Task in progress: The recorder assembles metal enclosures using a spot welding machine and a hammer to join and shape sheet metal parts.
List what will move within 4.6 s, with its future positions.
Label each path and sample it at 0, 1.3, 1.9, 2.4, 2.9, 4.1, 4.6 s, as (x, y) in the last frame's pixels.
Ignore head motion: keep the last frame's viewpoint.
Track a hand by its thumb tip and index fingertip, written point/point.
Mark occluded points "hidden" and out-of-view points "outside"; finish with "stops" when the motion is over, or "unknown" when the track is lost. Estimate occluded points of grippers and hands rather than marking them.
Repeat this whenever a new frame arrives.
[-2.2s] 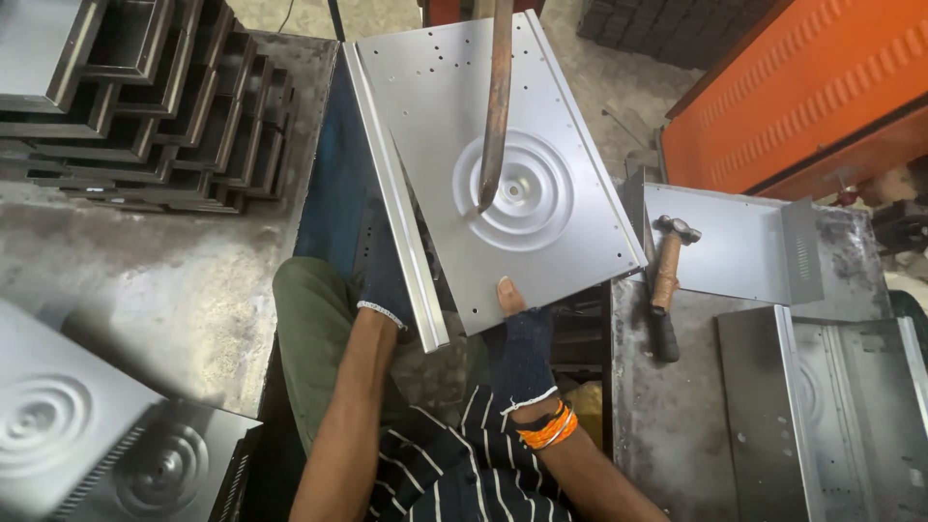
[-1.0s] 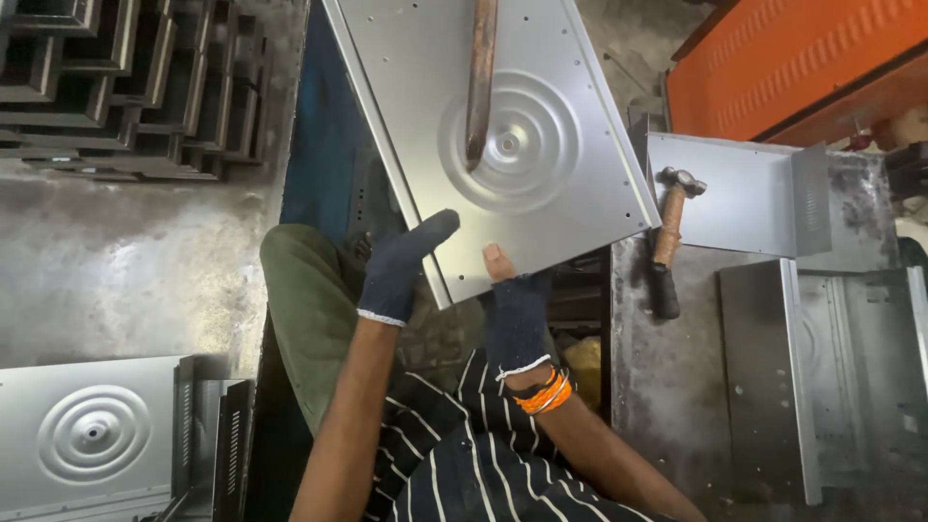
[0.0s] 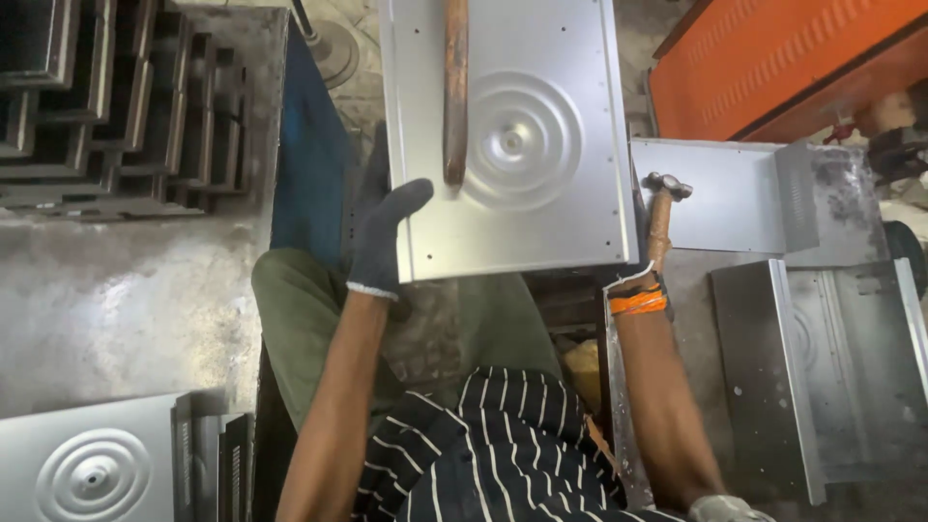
metal enclosure body with embossed rings: (505, 116) (494, 96) (447, 141) (440, 139) (542, 127) (602, 111) (607, 107)
left hand: (421, 189)/(399, 122) (443, 196)/(462, 182) (494, 256)/(458, 240) (230, 161)/(234, 139) (384, 163)/(369, 123) (502, 236)/(428, 132) (472, 250)/(478, 215)
right hand: (657, 190)/(624, 173) (676, 122)/(646, 104) (559, 210)/(557, 182) (570, 202)/(561, 180) (683, 174)/(659, 158) (739, 144)/(726, 125) (741, 136)/(733, 121)

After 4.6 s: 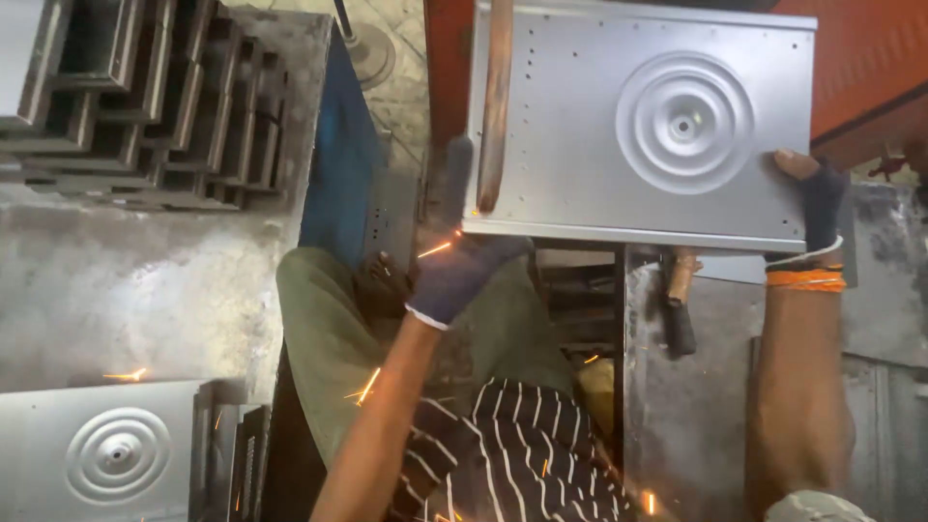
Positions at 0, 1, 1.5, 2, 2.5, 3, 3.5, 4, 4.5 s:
metal enclosure body with embossed rings: (641, 125) (538, 132) (468, 120) (441, 121) (388, 131) (522, 152) (549, 186) (545, 226) (564, 231)
left hand: (498, 259)/(506, 225) (441, 249)/(384, 164) (370, 236)/(311, 161) (330, 237)/(271, 167) (275, 240)/(230, 178) (356, 231)/(373, 207) (450, 196)/(442, 198) (458, 177)/(457, 173) (470, 162)/(476, 171)
right hand: (778, 159)/(770, 143) (682, 141)/(658, 142) (618, 143)/(595, 128) (577, 142)/(557, 124) (528, 160)/(530, 126) (665, 195)/(640, 180) (593, 218)/(553, 219) (605, 177)/(619, 151) (537, 184)/(566, 203)

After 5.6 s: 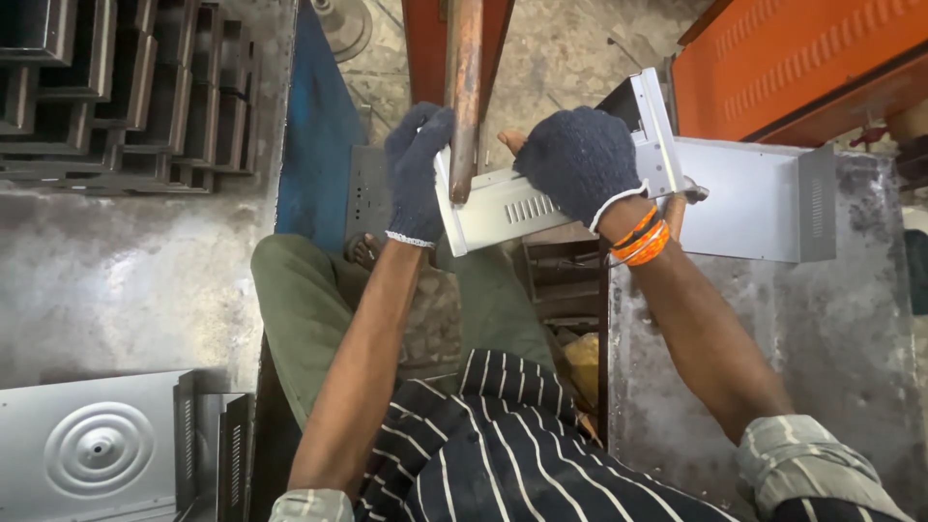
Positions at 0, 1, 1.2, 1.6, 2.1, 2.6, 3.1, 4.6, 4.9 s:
metal enclosure body with embossed rings: (551, 188) (545, 151) (548, 138) (554, 174) (552, 249) (517, 273) (488, 281) (368, 174) (377, 161)
left hand: (445, 123)/(452, 136) (432, 74)/(442, 90) (437, 78)/(445, 89) (439, 107)/(447, 124) (429, 179)/(440, 183) (308, 221)/(335, 204) (347, 235)/(362, 272) (468, 143)/(442, 155) (471, 149)/(448, 158)
right hand: (506, 140)/(546, 166) (498, 105)/(537, 120) (503, 102)/(540, 118) (508, 132)/(550, 152) (507, 210)/(554, 231) (561, 217)/(598, 228) (662, 205)/(614, 200) (521, 131)/(509, 123) (513, 139)/(510, 126)

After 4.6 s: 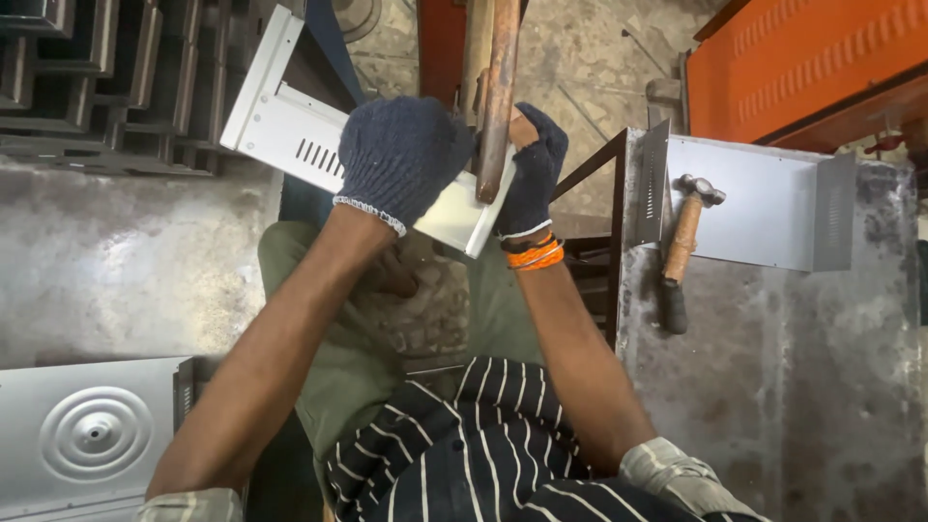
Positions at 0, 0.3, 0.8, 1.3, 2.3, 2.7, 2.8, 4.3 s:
metal enclosure body with embossed rings: (362, 160) (373, 135) (388, 103) (386, 105) (367, 220) (530, 423) (584, 447) (877, 450)
left hand: (465, 135)/(438, 145) (468, 140)/(445, 148) (481, 86)/(449, 101) (487, 91)/(458, 110) (464, 178)/(443, 195) (534, 253)/(499, 291) (557, 263)/(517, 307) (724, 413)/(720, 382)
right hand: (521, 125)/(510, 117) (512, 133)/(511, 120) (529, 77)/(525, 108) (532, 87)/(519, 104) (513, 154)/(508, 185) (624, 212)/(566, 254) (664, 222)/(589, 260) (745, 377)/(743, 397)

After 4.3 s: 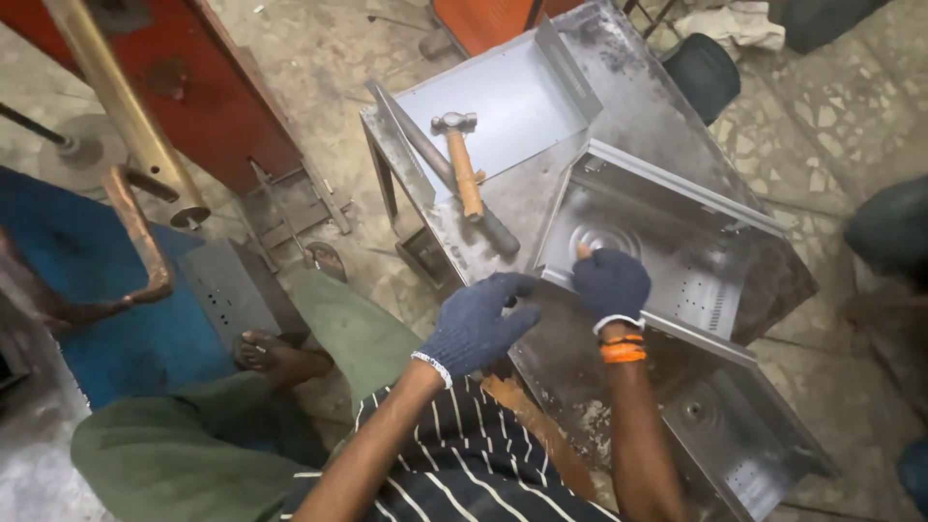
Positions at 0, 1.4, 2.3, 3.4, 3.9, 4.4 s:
metal enclosure body with embossed rings: (660, 258) (615, 262) stops
plain gray sheet metal cover: (490, 116) (439, 165) (297, 94) (773, 264) (624, 232) (627, 264)
wooden-handled ball-peen hammer: (463, 164) (474, 141) (460, 165) (442, 176) stops
long metal file with black handle: (442, 167) (454, 147) (439, 163) (419, 160) stops
left hand: (535, 311)/(528, 282) (371, 218)/(371, 219) (263, 220)/(225, 183) (501, 225)/(549, 254) (491, 222)/(511, 222) (541, 232)/(541, 239)
right hand: (576, 249)/(589, 265) (460, 181)/(466, 172) (446, 192)/(466, 182) (606, 250)/(610, 243) (740, 250)/(712, 245) (725, 283)/(707, 280)

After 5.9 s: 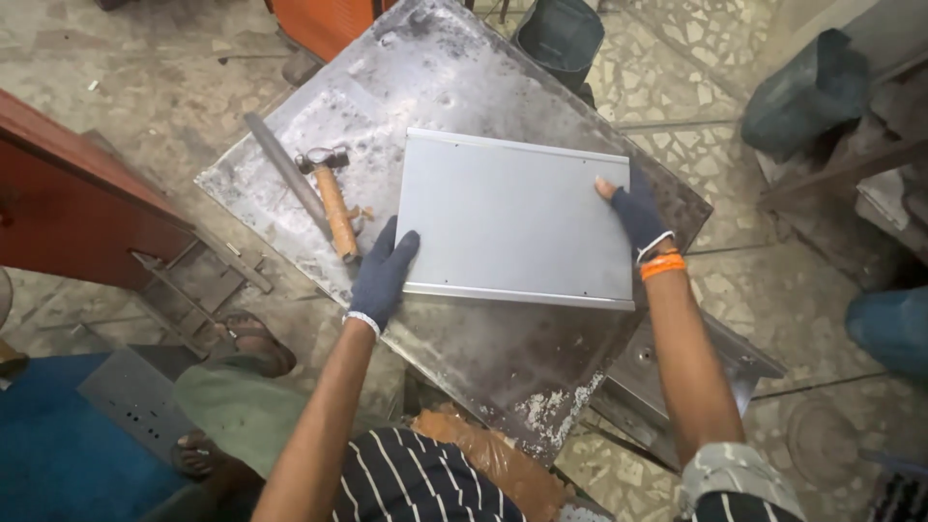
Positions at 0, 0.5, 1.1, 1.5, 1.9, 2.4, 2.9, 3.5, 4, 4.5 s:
metal enclosure body with embossed rings: (518, 239) (498, 238) (491, 254) (485, 245) (498, 239) (510, 239) (509, 223) (513, 195) (525, 199) (521, 211)
plain gray sheet metal cover: (518, 218) (507, 216) (514, 227) (514, 232) (520, 239) (508, 234) (490, 224) (480, 210) (492, 216) (503, 223)
left hand: (415, 237)/(403, 218) (386, 253)/(380, 245) (408, 291)/(394, 280) (410, 310)/(393, 287) (415, 317)/(392, 287) (408, 297)/(391, 271) (402, 275)/(375, 251) (389, 217)/(374, 180) (400, 218)/(382, 188) (407, 227)/(395, 200)
right hand: (597, 183)/(604, 165) (577, 152)/(587, 146) (416, 164)/(433, 145) (432, 174)/(428, 145) (431, 182)/(426, 148) (419, 163)/(416, 141) (555, 193)/(586, 145) (581, 189)/(591, 152) (597, 195)/(598, 164) (609, 206)/(599, 187)

